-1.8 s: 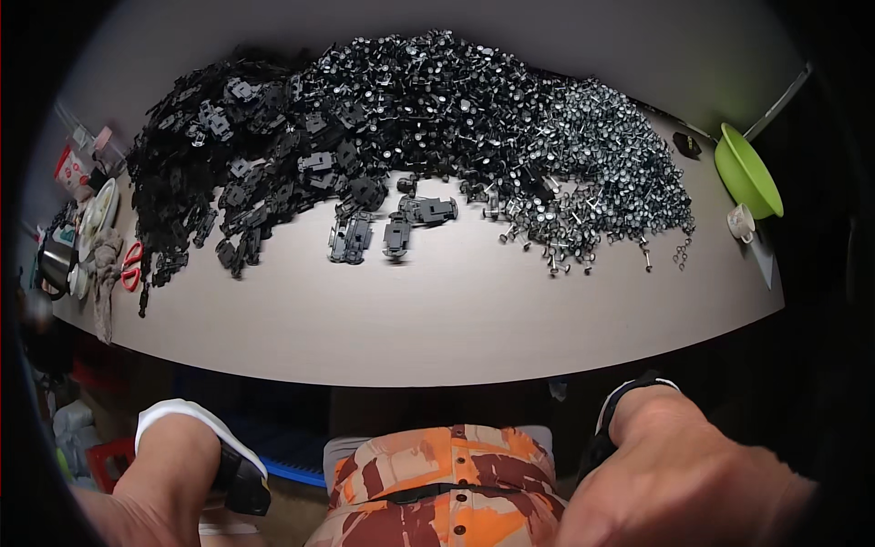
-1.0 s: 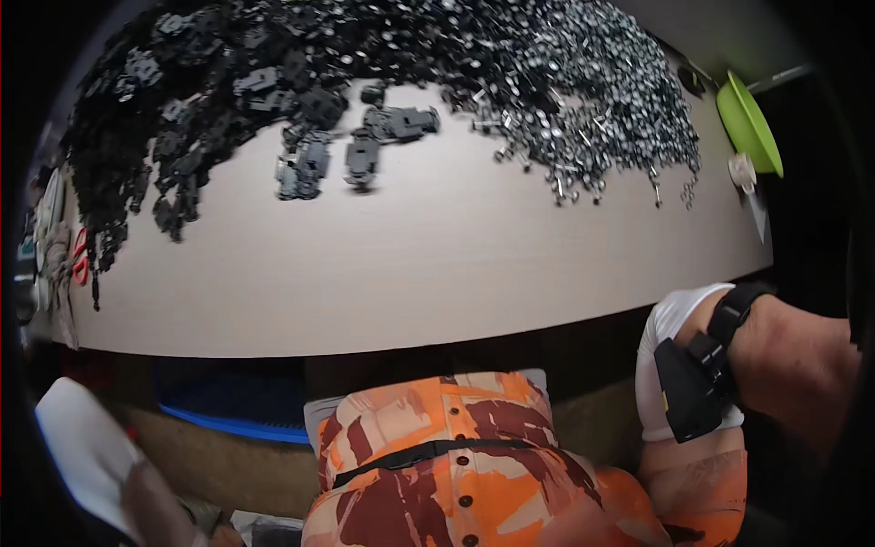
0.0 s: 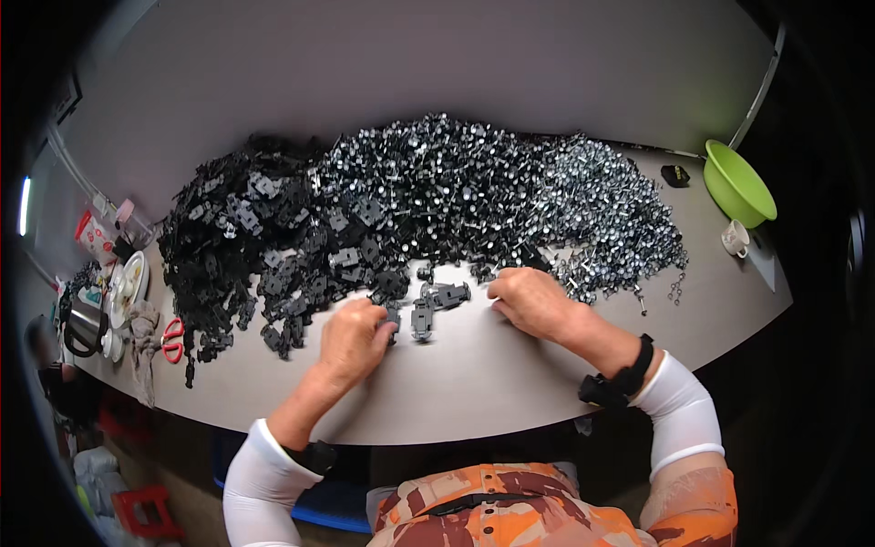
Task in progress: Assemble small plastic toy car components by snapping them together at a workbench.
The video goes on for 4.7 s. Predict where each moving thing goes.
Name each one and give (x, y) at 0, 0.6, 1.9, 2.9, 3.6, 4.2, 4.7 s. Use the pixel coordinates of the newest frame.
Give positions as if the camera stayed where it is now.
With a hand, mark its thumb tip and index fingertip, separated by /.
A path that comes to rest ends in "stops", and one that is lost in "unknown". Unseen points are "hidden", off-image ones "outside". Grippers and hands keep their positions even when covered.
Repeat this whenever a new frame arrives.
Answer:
black toy car chassis: (447, 295) (452, 280) (448, 295) (447, 281) (421, 271) (406, 263) (407, 247)
small black motor with wheels: hidden hidden hidden (468, 331) (468, 331) (430, 281) (427, 268)
metal axle with wheels: hidden hidden (496, 305) (466, 286) (439, 293) hidden hidden
left hand: (389, 325)/(382, 318) (447, 298)/(449, 278) (425, 297)/(443, 279) (436, 298)/(444, 291) (419, 284)/(414, 275) (416, 277)/(419, 261) (415, 274)/(412, 245)
right hand: (496, 303)/(498, 298) (499, 295)/(500, 287) (507, 309)/(515, 298) (473, 283)/(478, 284) (457, 287)/(459, 276) (441, 284)/(438, 275) (436, 265)/(436, 257)

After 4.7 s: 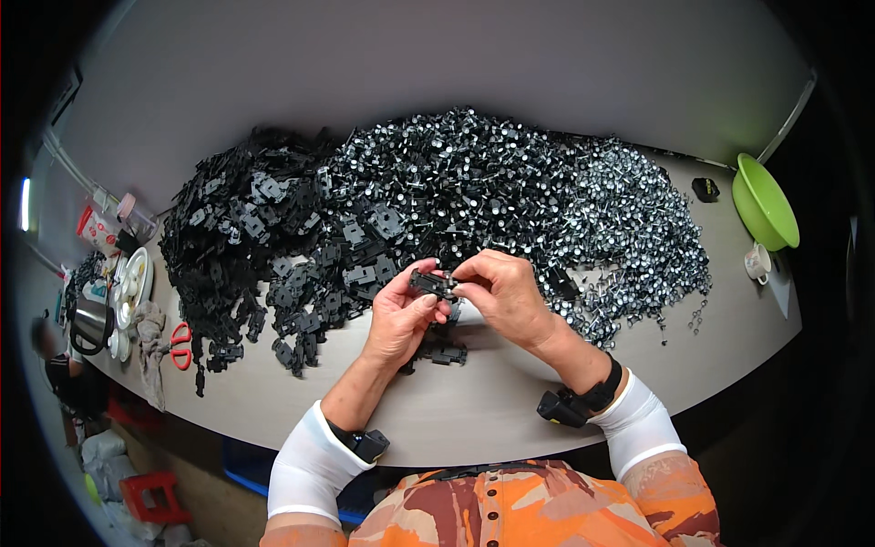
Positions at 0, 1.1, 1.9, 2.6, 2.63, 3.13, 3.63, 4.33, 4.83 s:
black toy car chassis: (433, 284) (438, 296) (429, 298) (431, 293) (430, 293) (433, 293) (440, 301) (452, 357) (467, 388)
black toy car chassis: (446, 354) (446, 354) (446, 354) (446, 354) (446, 354) (446, 354) (446, 354) (446, 354) (440, 334)
left hand: (436, 295)/(433, 260) (451, 313)/(442, 266) (422, 290)/(428, 278) (426, 287)/(426, 279) (425, 287)/(425, 278) (427, 291)/(425, 283) (433, 297)/(429, 291) (415, 295)/(416, 288) (431, 331)/(436, 328)
right hand: (459, 287)/(460, 279) (454, 305)/(460, 301) (485, 261)/(487, 242) (518, 285)/(517, 287) (517, 287)/(517, 289) (462, 308)/(452, 290) (461, 312)/(451, 285) (478, 356)/(459, 335) (533, 276)/(531, 270)

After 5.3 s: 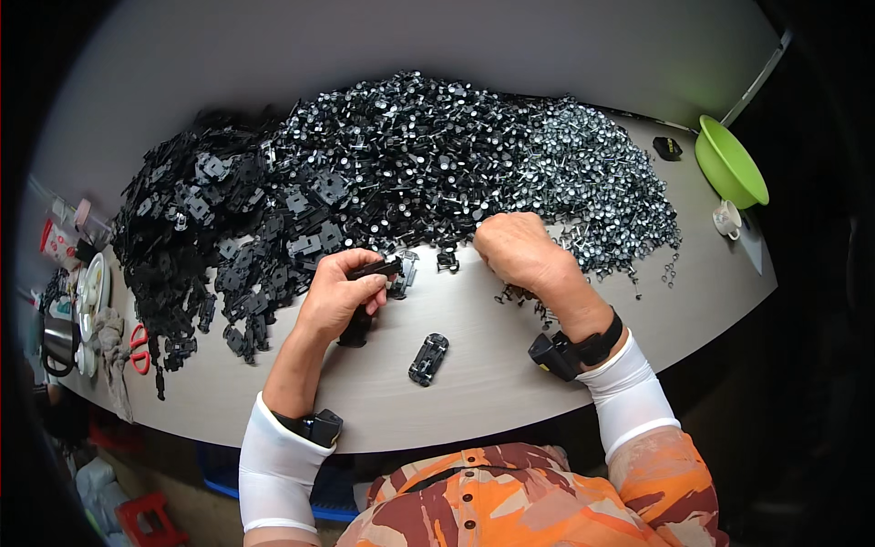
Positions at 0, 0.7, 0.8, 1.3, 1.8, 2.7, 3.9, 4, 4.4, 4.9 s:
black toy car chassis: (375, 269) (371, 265) (374, 265) (371, 274) (391, 274) (403, 282) (393, 272) (392, 271) (387, 267) (382, 265)
small black motor with wheels: (447, 258) (447, 258) (447, 258) hidden hidden hidden (430, 266) (427, 272) (422, 291) (432, 296)
metal axle with wheels: hidden (485, 264) (453, 264) (399, 269) (406, 272) (417, 278) hidden hidden hidden hidden
left hand: (385, 279)/(387, 270) (377, 265)/(379, 257) (380, 265)/(383, 256) (386, 279)/(387, 237) (386, 262)/(395, 260) (395, 274)/(405, 274) (384, 266)/(388, 258) (383, 265)/(386, 257) (378, 262)/(382, 254) (374, 259)/(377, 249)
right hand: (496, 252)/(498, 255) (485, 262)/(477, 263) (464, 264)/(457, 263) (417, 290)/(414, 285) (420, 287)/(408, 268) (429, 284)/(400, 253) (439, 267)/(442, 262) (438, 274)/(440, 263) (448, 265)/(440, 256) (456, 288)/(447, 296)

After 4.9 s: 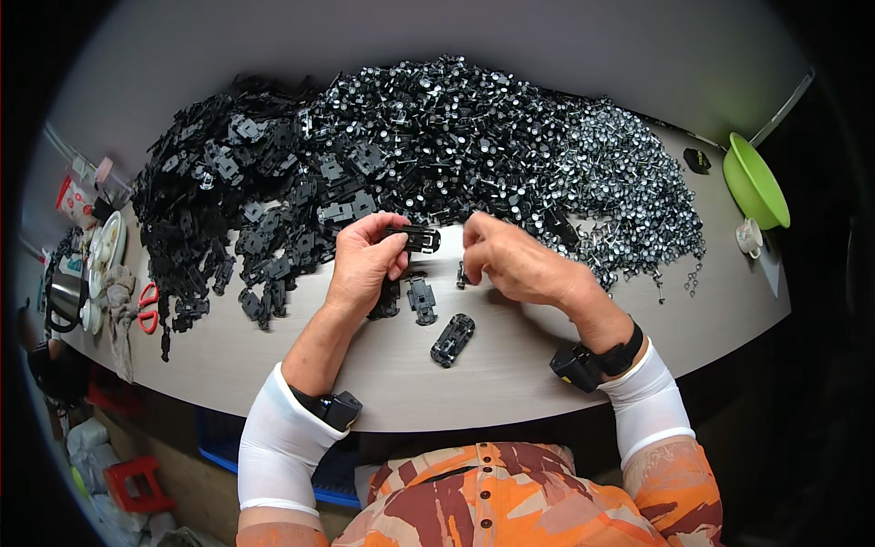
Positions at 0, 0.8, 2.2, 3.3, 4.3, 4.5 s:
black toy car chassis: (416, 239) (438, 233) (434, 241) (462, 246) (457, 277) (457, 277)
black toy car chassis: (421, 301) (421, 301) (421, 301) (422, 294) (412, 239) (408, 243)
small black motor with wheels: (462, 276) (456, 241) hidden hidden hidden hidden
metal axle with wheels: hidden hidden hidden hidden (538, 270) (466, 238)
left hand: (407, 234)/(410, 224) (430, 245)/(431, 215) (443, 259)/(449, 230) (419, 308)/(408, 269) (407, 231)/(400, 227) (402, 235)/(394, 231)
right hand: (486, 272)/(477, 278) (460, 236)/(460, 228) (447, 248)/(453, 244) (495, 237)/(487, 242) (549, 274)/(541, 256) (471, 255)/(464, 225)

